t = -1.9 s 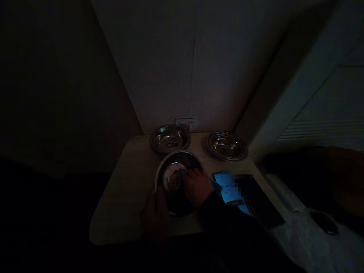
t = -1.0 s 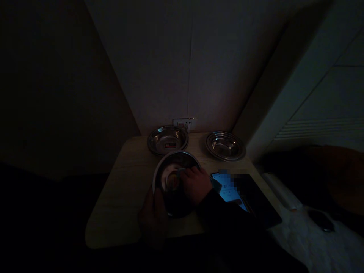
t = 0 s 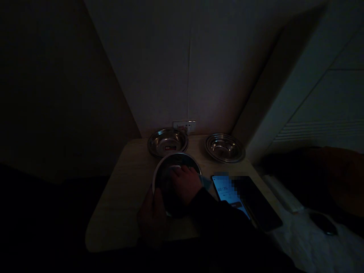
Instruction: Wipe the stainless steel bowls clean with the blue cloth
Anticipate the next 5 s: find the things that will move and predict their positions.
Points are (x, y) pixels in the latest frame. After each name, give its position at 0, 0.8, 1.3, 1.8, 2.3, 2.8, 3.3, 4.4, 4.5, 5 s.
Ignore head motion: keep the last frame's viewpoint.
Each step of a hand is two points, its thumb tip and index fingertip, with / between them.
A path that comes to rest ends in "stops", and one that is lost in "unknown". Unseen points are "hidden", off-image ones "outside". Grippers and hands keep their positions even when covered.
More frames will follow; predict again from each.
steel bowl with round sticker: (177, 185) (175, 185) (176, 185) (177, 187) (179, 186) (180, 185) (184, 188) (185, 191) stops
blue cloth: (182, 174) (187, 177) (190, 177) (172, 202) (195, 185) (198, 183) (198, 196) (199, 199) (201, 194) (202, 201)
left hand: (157, 190)/(158, 186) (155, 193)/(156, 188) (156, 191)/(158, 185) (155, 196)/(156, 192) (158, 193)/(160, 186) (164, 195)/(165, 186) (164, 201)/(163, 189) (166, 202)/(165, 189) stops
right hand: (174, 179)/(174, 177) (179, 176)/(179, 174) (182, 176)/(180, 175) (172, 215)/(167, 212) (190, 190)/(188, 190) (193, 184)/(190, 183) (195, 202)/(190, 197) (199, 200)/(197, 199) (200, 201)/(196, 197) (203, 203)/(198, 198)

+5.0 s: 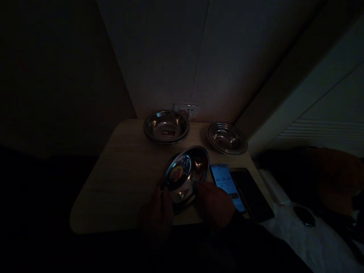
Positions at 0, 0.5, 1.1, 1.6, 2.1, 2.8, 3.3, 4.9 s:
steel bowl with round sticker: (185, 179) (186, 180) (185, 175) (177, 177) (177, 187) (177, 190) (178, 189) (180, 186)
blue cloth: (199, 190) (197, 193) (198, 175) (169, 196) (215, 187) (188, 186) (182, 167) (161, 166)
left hand: (165, 190)/(162, 177) (166, 190)/(163, 179) (163, 188)/(160, 176) (151, 186)/(150, 181) (149, 184)/(156, 186) (182, 200)/(178, 178) (145, 174)/(147, 171) (153, 185)/(155, 177)
right hand: (200, 192)/(195, 186) (199, 190)/(195, 187) (194, 177)/(190, 172) (167, 208)/(161, 200) (221, 167)/(212, 155) (192, 177)/(187, 168) (184, 178)/(175, 168) (157, 177)/(149, 167)

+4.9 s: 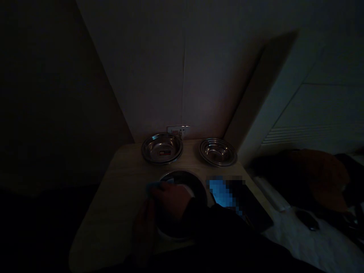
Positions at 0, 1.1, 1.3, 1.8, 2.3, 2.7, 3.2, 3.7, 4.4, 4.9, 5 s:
steel bowl with round sticker: (180, 206) (179, 203) (177, 202) (174, 202) (177, 208) (175, 200) (174, 200) (173, 197) (172, 196) stops
blue cloth: (160, 187) (188, 196) (183, 194) (154, 195) (174, 207) (180, 182) (178, 210) (163, 185) (183, 198) (203, 176) (201, 183)
left hand: (154, 207)/(156, 199) (152, 200)/(156, 200) (152, 200)/(157, 200) (141, 204)/(145, 200) (148, 200)/(155, 201) (149, 201)/(153, 200) (149, 200)/(151, 198) (149, 202)/(147, 196) (146, 203)/(143, 197) (147, 207)/(142, 200) (146, 208)/(142, 200)
right hand: (157, 199)/(149, 190) (192, 175)/(190, 177) (184, 174)/(181, 174) (148, 216)/(141, 206) (173, 231)/(166, 231) (174, 190)/(172, 186) (180, 219)/(180, 218) (162, 192)/(157, 186) (177, 206)/(174, 204) (190, 188)/(186, 184) (192, 197)/(188, 191)

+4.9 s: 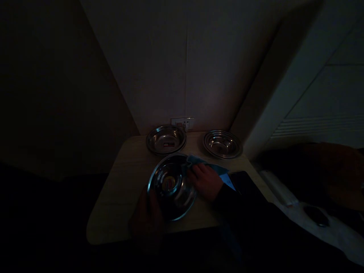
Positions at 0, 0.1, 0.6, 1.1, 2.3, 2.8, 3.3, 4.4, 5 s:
blue cloth: (205, 168) (202, 174) (204, 179) (202, 183) (205, 184) (203, 187) (203, 164) (199, 163) (199, 163)
left hand: (150, 193)/(146, 187) (149, 194)/(146, 187) (155, 196)/(151, 184) (158, 196)/(154, 183) (161, 193)/(156, 183) (160, 193)/(157, 182) (157, 187)/(156, 178) (154, 185)/(155, 175) (156, 186)/(157, 175)
right hand: (192, 178)/(188, 174) (194, 187)/(190, 181) (195, 190)/(189, 179) (194, 190)/(189, 182) (196, 190)/(191, 183) (194, 194)/(190, 188) (190, 177)/(187, 175) stops

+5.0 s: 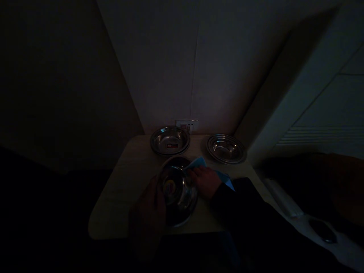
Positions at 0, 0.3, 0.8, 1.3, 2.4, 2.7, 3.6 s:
blue cloth: (202, 167) (201, 168) (200, 172) (198, 162) (199, 172) (198, 170) (196, 189)
right hand: (193, 180)/(189, 177) (193, 182)/(189, 178) (194, 183)/(190, 181) (191, 176)/(186, 171) (190, 180)/(185, 175) (189, 178)/(185, 174) (186, 202)/(186, 199)

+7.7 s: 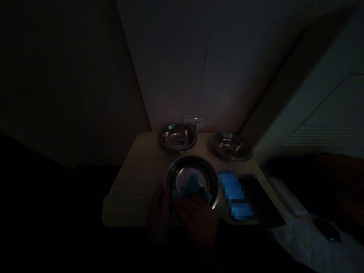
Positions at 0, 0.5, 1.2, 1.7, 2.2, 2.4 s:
steel bowl with round sticker: (191, 187) (191, 190) (189, 191) (189, 194) (188, 195) (186, 188)
blue cloth: (192, 190) (191, 184) (184, 180) (192, 174) (197, 205) (199, 204)
left hand: (167, 187)/(169, 185) (168, 186)/(170, 184) (165, 186)/(168, 185) (163, 188)/(165, 184) (163, 189)/(166, 187) (163, 190)/(160, 186)
right hand: (179, 211)/(172, 201) (178, 204)/(168, 191) (179, 193)/(168, 190) (190, 168)/(180, 159) (194, 215)/(185, 213) (206, 196)/(196, 189)

